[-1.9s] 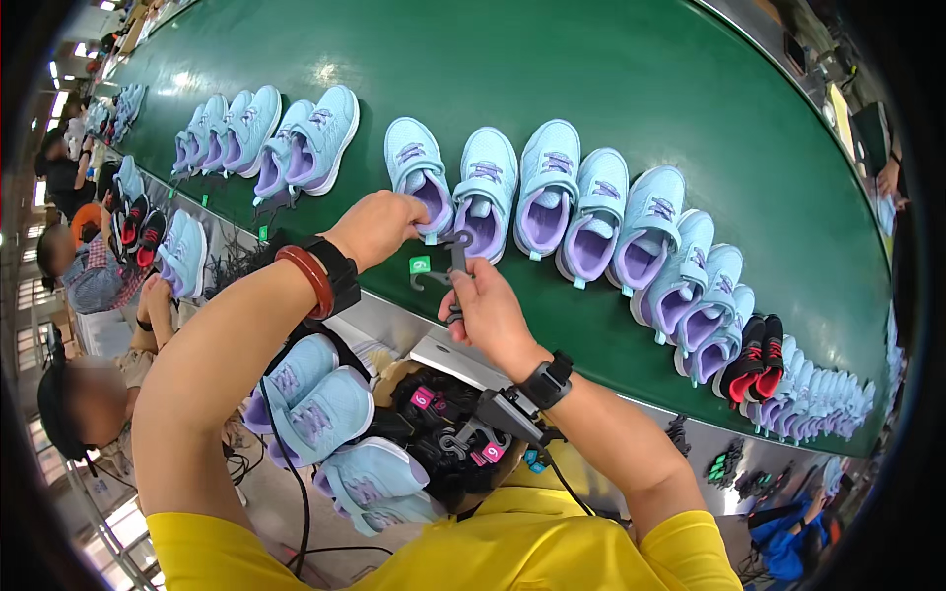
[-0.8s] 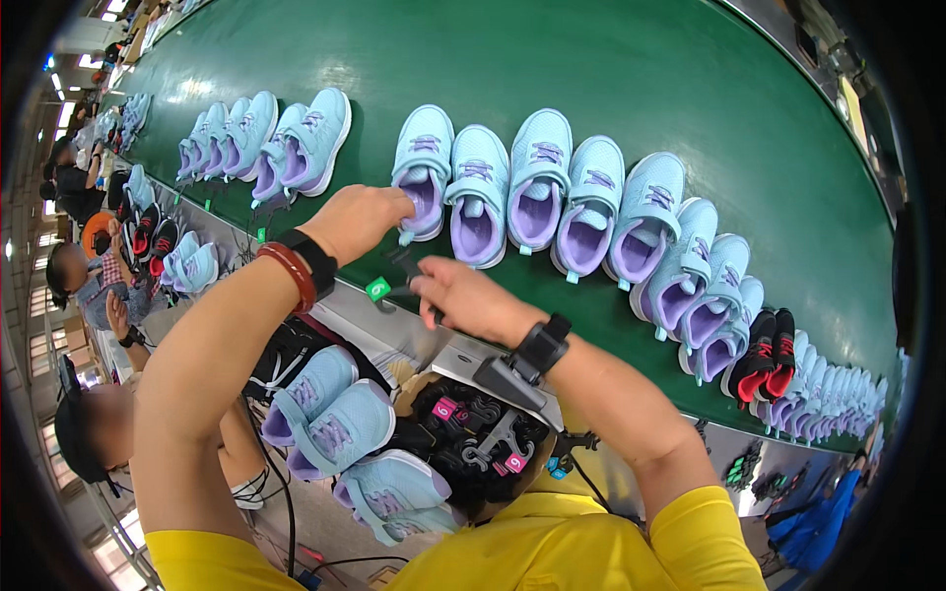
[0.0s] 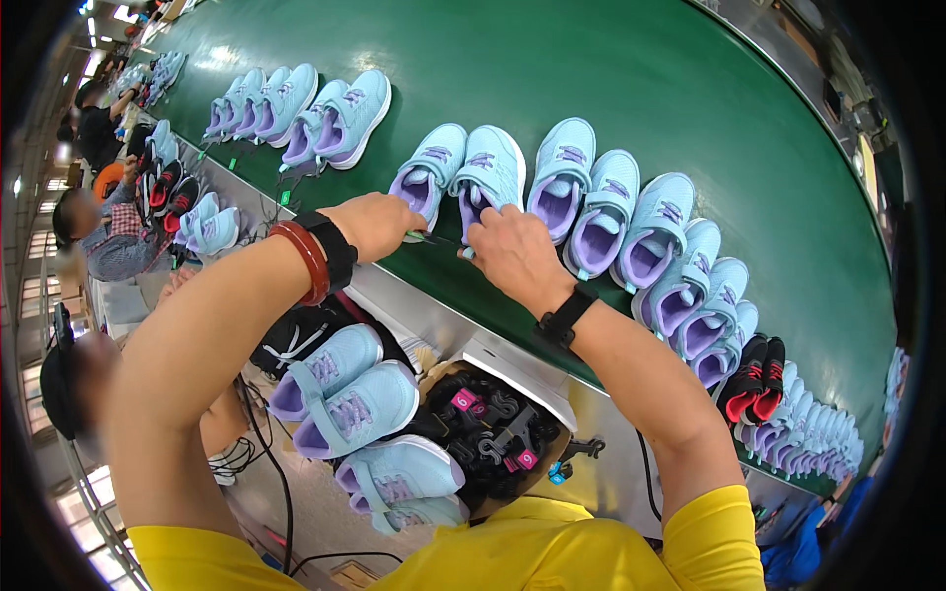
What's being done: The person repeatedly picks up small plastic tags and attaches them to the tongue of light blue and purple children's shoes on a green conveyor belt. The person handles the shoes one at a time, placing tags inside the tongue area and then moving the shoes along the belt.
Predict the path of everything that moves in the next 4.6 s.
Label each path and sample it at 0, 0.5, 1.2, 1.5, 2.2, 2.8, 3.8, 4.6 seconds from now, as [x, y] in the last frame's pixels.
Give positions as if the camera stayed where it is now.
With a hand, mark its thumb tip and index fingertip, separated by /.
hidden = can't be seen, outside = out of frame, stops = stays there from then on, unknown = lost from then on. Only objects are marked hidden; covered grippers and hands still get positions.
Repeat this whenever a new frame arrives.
light blue and purple shoe: [429, 174] [420, 184] [414, 197] [413, 205] [415, 217] [475, 180] hidden hidden
light blue and purple shoe: [489, 177] [495, 169] [504, 166] [506, 165] [505, 170] [529, 172] stops
light blue and purple shoe: [560, 177] [560, 177] [560, 177] [560, 177] [560, 177] [560, 177] [730, 95] [814, 283]
light blue and purple shoe: [603, 213] [603, 213] [603, 213] [603, 213] [603, 213] [603, 213] [765, 149] [824, 314]
light blue and purple shoe: [655, 229] [655, 229] [655, 229] [655, 229] [655, 229] [655, 229] [791, 186] [840, 322]
light blue and purple shoe: [681, 275] [681, 275] [681, 275] [681, 275] [681, 275] [681, 275] [802, 236] [839, 354]
plastic hanger tag with green label: [439, 241] [437, 240] [436, 226] [437, 229] [441, 228] [442, 261] stops
left hand: [395, 234]/[420, 229] [386, 238]/[413, 232] [384, 237]/[406, 235] [386, 243]/[408, 240] [398, 246]/[420, 240] [358, 234]/[427, 213] [737, 187]/[722, 144] [730, 304]/[755, 293]
right hand: [477, 250]/[484, 244] [481, 235]/[483, 228] [485, 224]/[491, 227] [484, 229]/[492, 219] [487, 224]/[495, 227] [567, 287]/[563, 272] [810, 232]/[791, 221] [757, 509]/[771, 497]

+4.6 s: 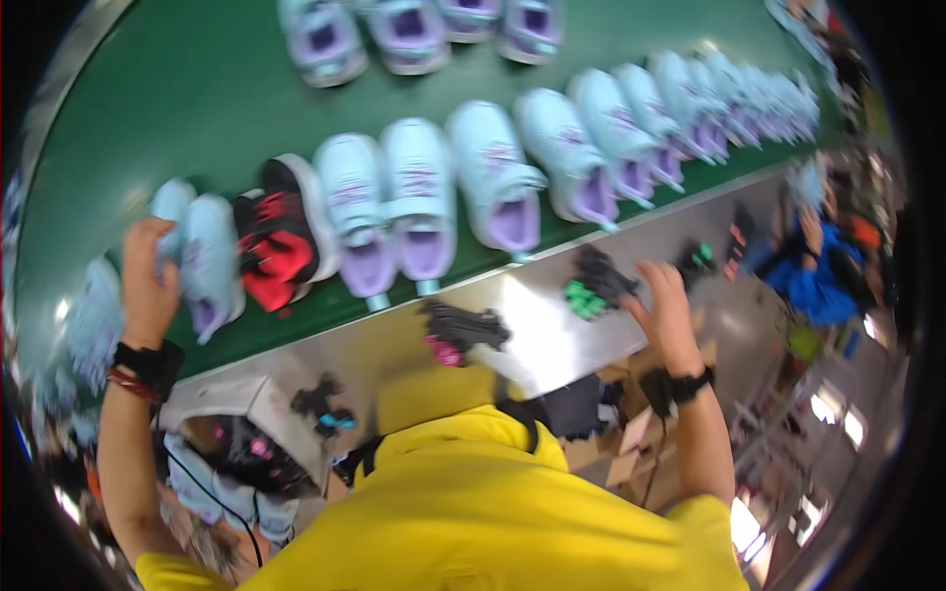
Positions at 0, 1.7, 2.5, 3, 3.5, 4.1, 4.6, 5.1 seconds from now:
light blue and purple shoe: [170, 219] [165, 284] [164, 272] [165, 280] [162, 290] [150, 274] stops
light blue and purple shoe: [211, 266] [211, 266] [211, 266] [215, 250] [204, 243] [185, 247] stops
black and red shoe: [260, 251] [260, 251] [260, 251] [260, 251] [260, 251] [260, 251] [260, 251] [205, 277]
plastic hanger tag with green label: hidden [234, 333] [225, 355] [210, 332] [212, 324] [181, 353] stops
plastic hanger tag with pink label: hidden hidden hidden hidden hidden hidden [540, 303] [368, 356]
left hand: [171, 245]/[179, 204] [201, 330]/[191, 321] [190, 325]/[184, 308] [175, 351]/[186, 329] [182, 353]/[188, 333] [160, 357]/[169, 328] [206, 339]/[211, 316] [231, 320]/[224, 304]
right hand: [630, 285]/[635, 257] [217, 342]/[220, 318] [207, 352]/[205, 334] [234, 327]/[223, 309] [218, 328]/[214, 318] [234, 355]/[225, 343] [563, 323]/[566, 296] [373, 341]/[374, 329]

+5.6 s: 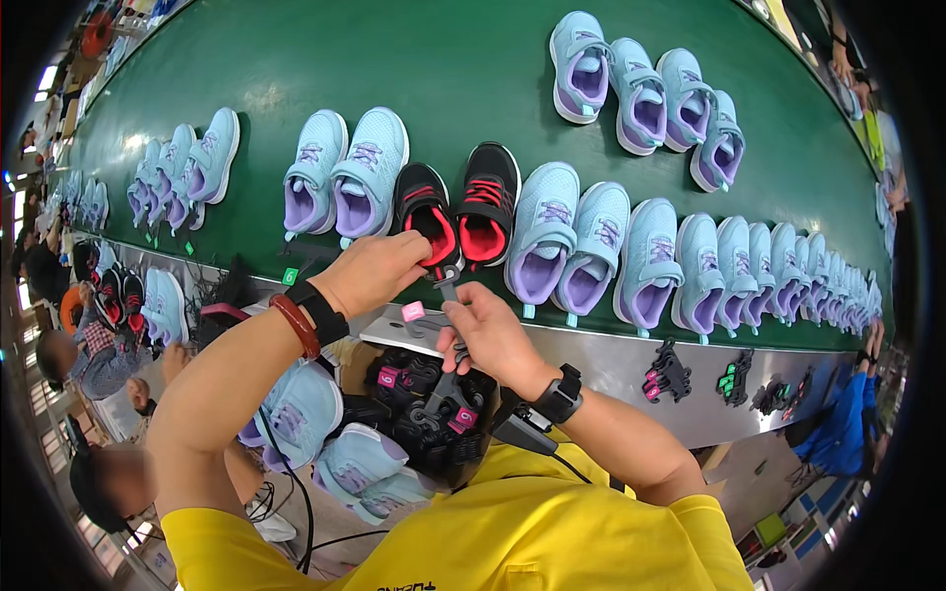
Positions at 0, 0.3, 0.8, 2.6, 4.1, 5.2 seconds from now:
light blue and purple shoe: [683, 98] [683, 98] [683, 98] [798, 141] [840, 236] [840, 236]
light blue and purple shoe: [717, 140] [717, 140] [717, 140] [821, 155] [851, 260] [851, 260]
black and red shoe: [424, 216] [435, 193] [404, 212] [366, 173] [346, 182] [346, 182]
black and red shoe: [486, 204] [486, 204] [471, 210] [409, 201] stops
light blue and purple shoe: [541, 232] [541, 232] [541, 232] [541, 232] [541, 232] [465, 216]
plastic hanger tag with pink label: [443, 310] [433, 303] [413, 275] hidden hidden [384, 288]
plastic hanger tag with green label: hidden hidden hidden hidden [761, 370] [465, 341]
left hand: [417, 272]/[421, 256] [404, 277]/[443, 247] [378, 274]/[401, 262] [333, 249]/[326, 226] [562, 211]/[563, 204] [453, 297]/[465, 278]
right hand: [442, 305]/[444, 313] [433, 285]/[436, 294] [478, 272]/[477, 264] [790, 175]/[798, 166] [759, 377]/[758, 367] [476, 342]/[462, 347]

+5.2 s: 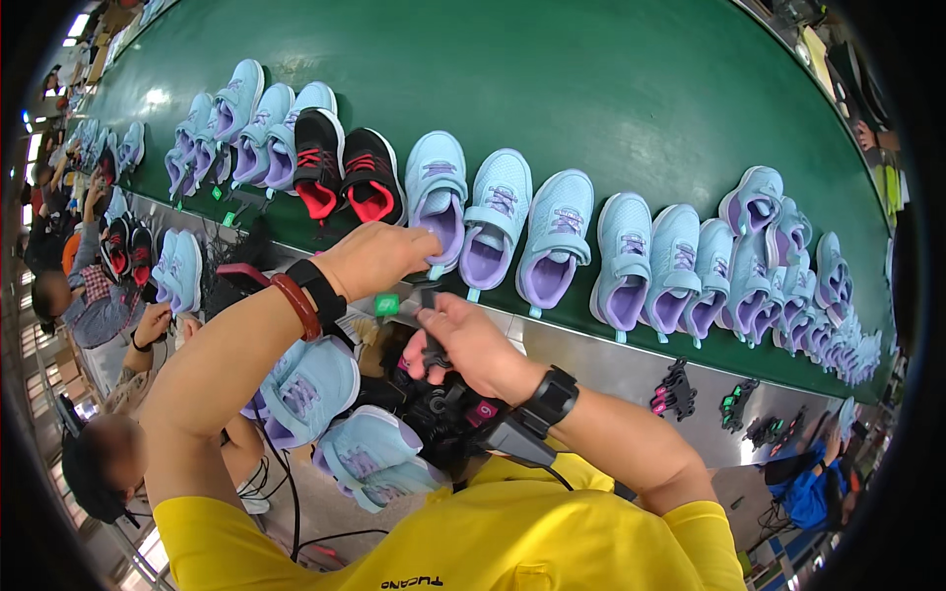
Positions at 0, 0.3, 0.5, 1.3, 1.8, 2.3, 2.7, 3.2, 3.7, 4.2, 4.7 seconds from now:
light blue and purple shoe: [436, 198] [436, 185] [430, 182] [422, 185] [410, 119] [389, 110] stops
light blue and purple shoe: [494, 219] [494, 219] [495, 208] [509, 176] [458, 116] stops
light blue and purple shoe: [554, 238] [554, 238] [554, 238] [554, 238] [554, 238] [528, 214] [549, 169] [534, 191] [519, 187] [525, 185] [517, 190]
light blue and purple shoe: [621, 262] [621, 262] [621, 262] [621, 262] [621, 262] [621, 262] [621, 262] [621, 262] [621, 262] [582, 237] [598, 195]
plastic hanger tag with green label: [418, 310] [428, 291] [433, 274] [440, 262] [422, 213] stops
plastic hanger tag with green label: hidden hidden hidden hidden hidden hidden [738, 407] [736, 361] [525, 317] [509, 277] [522, 268]
left hand: [413, 269]/[425, 252] [411, 278]/[454, 252] [401, 273]/[434, 249] [400, 263]/[415, 250] [340, 209]/[391, 170] [450, 279]/[473, 259] [489, 242]/[510, 223] [507, 260]/[525, 243] [504, 267]/[523, 248] [469, 269]/[500, 259] [474, 268]/[492, 259]
right hand: [422, 308]/[411, 313] [461, 279]/[452, 286] [488, 291]/[486, 286] [484, 256]/[492, 245] [651, 308]/[666, 292] [680, 418]/[694, 402] [732, 419]/[748, 409] [743, 377]/[746, 352] [550, 319]/[530, 294] [588, 308]/[581, 300] [570, 293]/[586, 272]

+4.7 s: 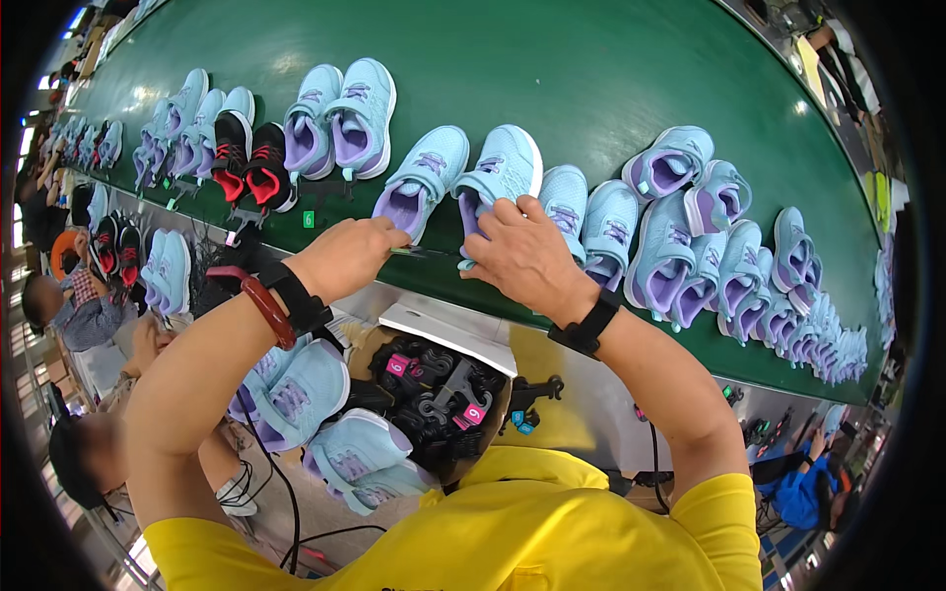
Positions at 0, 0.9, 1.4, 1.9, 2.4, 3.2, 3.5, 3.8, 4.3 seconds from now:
light blue and purple shoe: [421, 182] [457, 160] stops
light blue and purple shoe: [562, 211] [562, 211] [561, 232] [581, 241] [583, 242] [613, 232] [582, 234] [574, 241] [590, 250]
plastic hanger tag with green label: hidden hidden [737, 399] [562, 347] [557, 342] [543, 320] [543, 307] [548, 305] [553, 303]
left hand: [384, 253]/[402, 246] [355, 227]/[405, 203] [495, 292]/[511, 279] [520, 303]/[532, 286] [526, 306]/[534, 291] [510, 311]/[553, 288] [495, 297]/[525, 287] [508, 301]/[523, 291] [510, 302]/[524, 291]
right hand: [471, 276]/[486, 256] [739, 366]/[746, 364] [736, 404]/[739, 409] [575, 340]/[570, 342] [568, 339]/[564, 344] [593, 310]/[577, 299] [592, 314]/[596, 305] [592, 308]/[596, 302] [600, 302]/[601, 305]

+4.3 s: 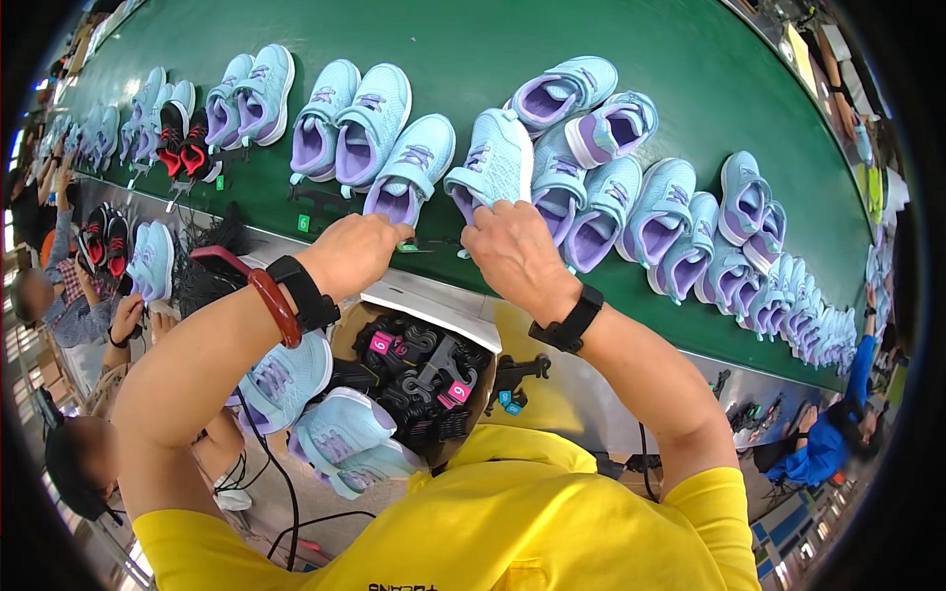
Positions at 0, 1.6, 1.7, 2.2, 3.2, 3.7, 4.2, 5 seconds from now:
light blue and purple shoe: [562, 95] [565, 74] [569, 71] [558, 62] [663, 129] [663, 129] [612, 96] [542, 154]
light blue and purple shoe: [612, 129] [573, 105] [575, 103] [559, 92] [579, 149] [590, 186] stops
light blue and purple shoe: [743, 197] [730, 163] [726, 160] [784, 180] [802, 232] [808, 252] stops
light blue and purple shoe: [766, 235] [744, 212] [739, 209] [793, 230] [814, 258] [822, 269] stops
light blue and purple shoe: [409, 171] hidden hidden hidden hidden [397, 121] stops
light blue and purple shoe: [492, 165] hidden hidden hidden hidden [463, 147] stops
plastic hanger tag with green label: [429, 247] hidden hidden hidden hidden hidden hidden [381, 222]
plastic hanger tag with green label: hidden hidden hidden hidden hidden [725, 395] [601, 267] [533, 269]
left hand: [382, 245]/[402, 237] [488, 121]/[503, 67] [486, 122]/[502, 68] [483, 110]/[491, 58] [805, 266]/[800, 224] [754, 222]/[769, 224] [529, 90]/[530, 85] [500, 228]/[513, 214]
right hand: [482, 246]/[484, 249] [707, 199]/[733, 180] [705, 193]/[726, 178] [788, 243]/[792, 229] [767, 377]/[777, 366] [727, 402]/[735, 403] [615, 278]/[606, 277] [552, 275]/[542, 252]

